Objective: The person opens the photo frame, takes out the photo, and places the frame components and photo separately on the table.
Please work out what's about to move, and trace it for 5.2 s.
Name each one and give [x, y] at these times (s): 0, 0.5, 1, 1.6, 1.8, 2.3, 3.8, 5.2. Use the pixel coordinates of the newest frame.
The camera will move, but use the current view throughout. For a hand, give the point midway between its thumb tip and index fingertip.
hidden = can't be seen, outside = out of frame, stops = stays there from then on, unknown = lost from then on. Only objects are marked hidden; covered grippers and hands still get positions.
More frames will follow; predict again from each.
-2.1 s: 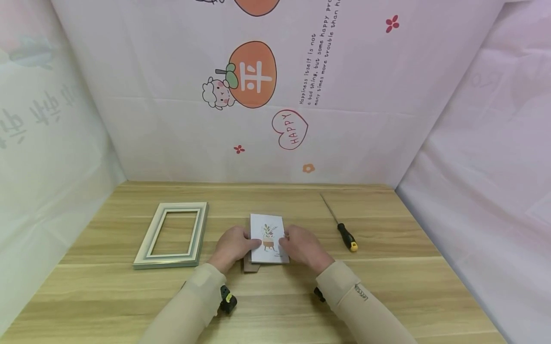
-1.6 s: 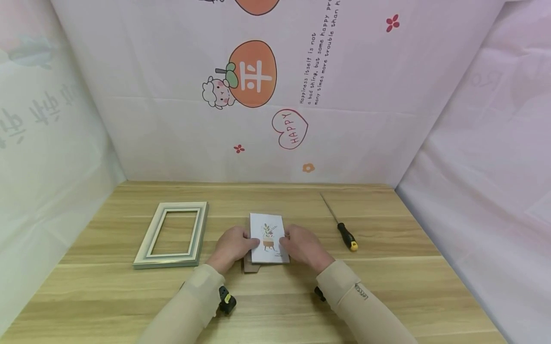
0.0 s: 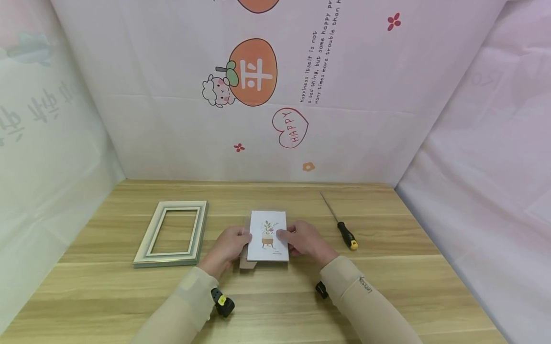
white photo with plant illustration: [268, 235] [269, 234] [270, 234] [271, 238] [271, 239] [273, 239] [282, 242] [288, 241]
brown frame backing board: [247, 261] [249, 260] [253, 250] [256, 240] [256, 238] [255, 238] [265, 241] [270, 247]
left hand: [255, 239] [256, 237] [256, 236] [259, 238] [259, 236] [258, 236] [255, 234] [269, 254]
right hand: [286, 236] [286, 234] [289, 235] [292, 241] [293, 241] [293, 242] [303, 242] [309, 241]

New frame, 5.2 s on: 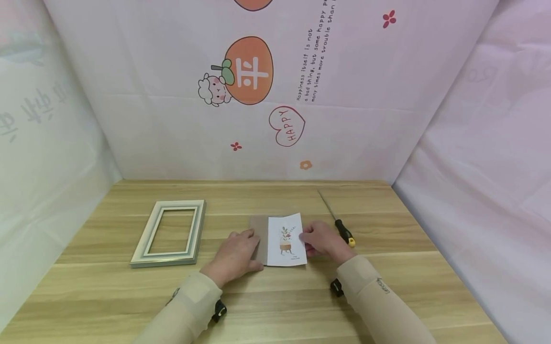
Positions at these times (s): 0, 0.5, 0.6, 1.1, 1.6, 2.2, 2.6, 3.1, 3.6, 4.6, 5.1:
white photo with plant illustration: [286, 240] [295, 239] [297, 238] [308, 229] [294, 222] [273, 227] [270, 232] [271, 236] [269, 238] stops
right hand: [306, 239] [315, 236] [316, 235] [326, 225] [314, 217] [292, 222] [289, 230] [291, 236] [289, 241] [289, 238] [289, 236]

